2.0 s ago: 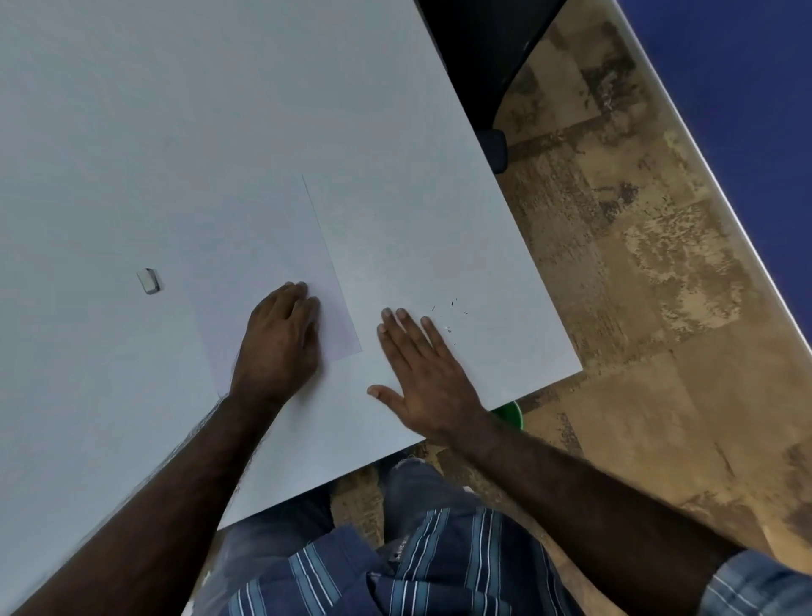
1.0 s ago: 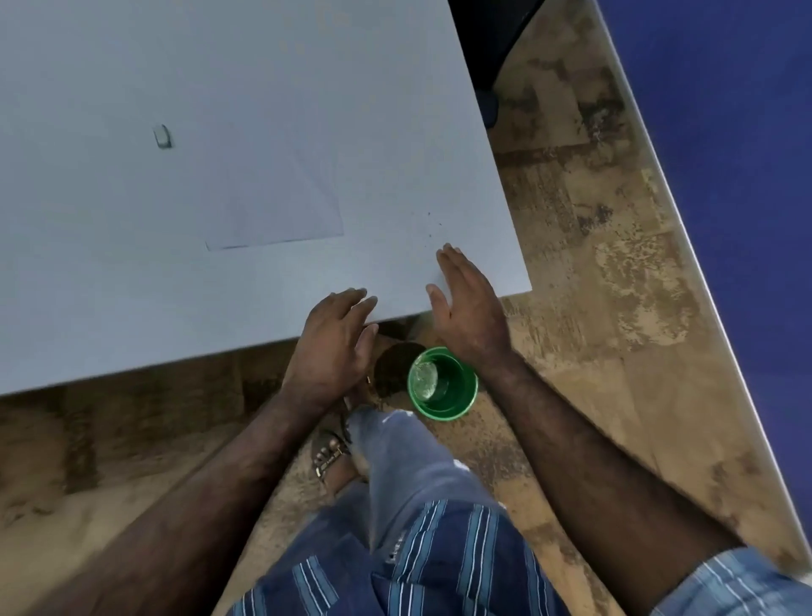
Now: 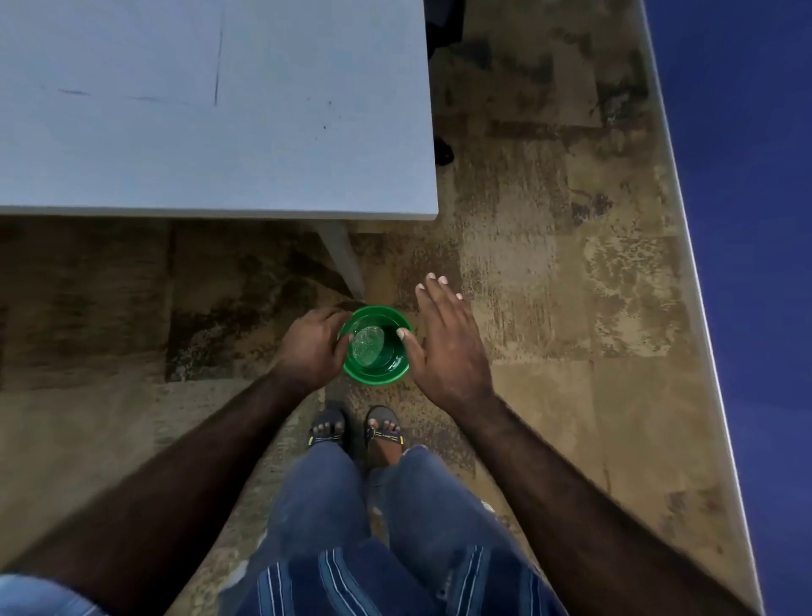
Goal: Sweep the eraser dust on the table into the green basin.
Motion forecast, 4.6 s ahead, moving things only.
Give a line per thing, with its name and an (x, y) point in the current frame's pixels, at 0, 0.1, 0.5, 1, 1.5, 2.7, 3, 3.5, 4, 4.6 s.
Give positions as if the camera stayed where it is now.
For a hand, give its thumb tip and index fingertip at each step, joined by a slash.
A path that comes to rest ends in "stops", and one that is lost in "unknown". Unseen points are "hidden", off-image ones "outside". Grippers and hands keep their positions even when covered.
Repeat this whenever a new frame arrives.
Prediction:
green plastic basin: (376, 345) (376, 345) (376, 345) (375, 345) (367, 360) (306, 316) (302, 301) (292, 293) (282, 292) (273, 288)
eraser dust specks: (324, 114) (324, 114) (324, 114) (324, 114) (324, 114) (324, 114) (324, 114) (271, 147) (267, 142) (235, 117)
left hand: (347, 340)/(343, 322) (352, 347)/(347, 330) (352, 343)/(344, 338) (353, 353)/(340, 357) (333, 371)/(326, 380) (239, 317)/(243, 299) (237, 306)/(238, 287) (226, 296)/(231, 279) (215, 296)/(218, 279) (206, 291)/(211, 275)
right hand: (408, 326)/(426, 285) (404, 334)/(422, 295) (391, 337)/(412, 301) (395, 336)/(419, 304) (399, 347)/(421, 312) (339, 151)/(360, 96) (309, 97)/(334, 40) (271, 159)/(265, 95) (258, 169)/(250, 94) (247, 90)/(262, 37)

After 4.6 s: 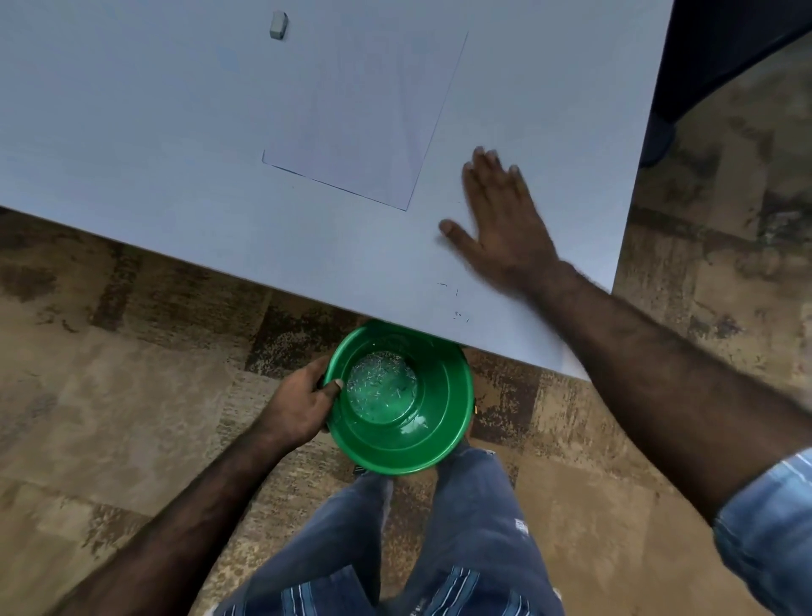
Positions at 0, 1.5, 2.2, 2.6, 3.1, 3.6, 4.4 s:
green plastic basin: (398, 396) (389, 389) (383, 386) (385, 382) (378, 380) stops
left hand: (338, 380)/(343, 358) (329, 369)/(336, 346) (326, 365)/(331, 340) (324, 362)/(329, 339) (322, 360)/(327, 337) stops
right hand: (446, 221)/(474, 164) (429, 260)/(447, 195) (394, 397)/(389, 303) (459, 210)/(493, 150) (372, 399)/(381, 293) (492, 177)/(540, 130) (437, 248)/(467, 182)

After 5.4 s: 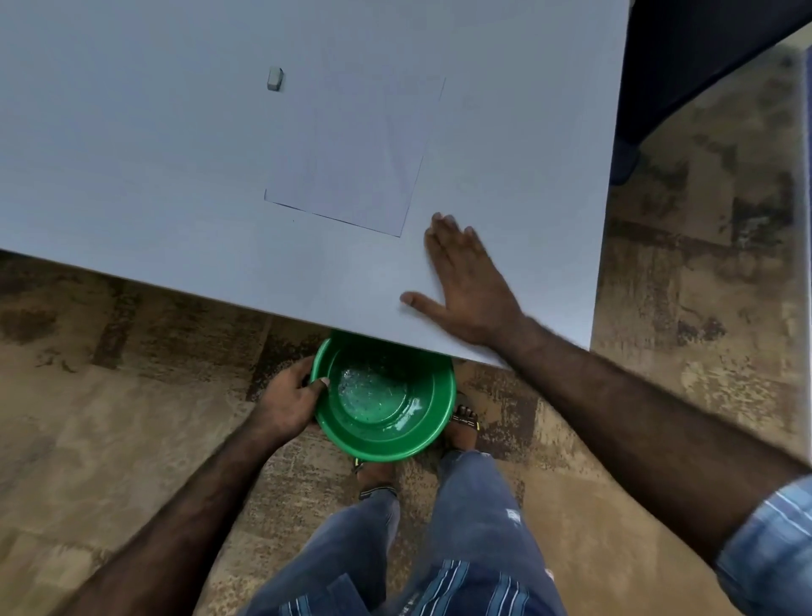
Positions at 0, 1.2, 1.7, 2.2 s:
green plastic basin: (383, 391) (426, 460) (449, 469) (449, 449)
left hand: (322, 378)/(329, 360) (375, 442)/(379, 428) (403, 470)/(405, 448) (412, 449)/(417, 425)
right hand: (407, 292)/(436, 228) (424, 500)/(445, 449) (468, 530)/(490, 488) (462, 484)/(483, 453)

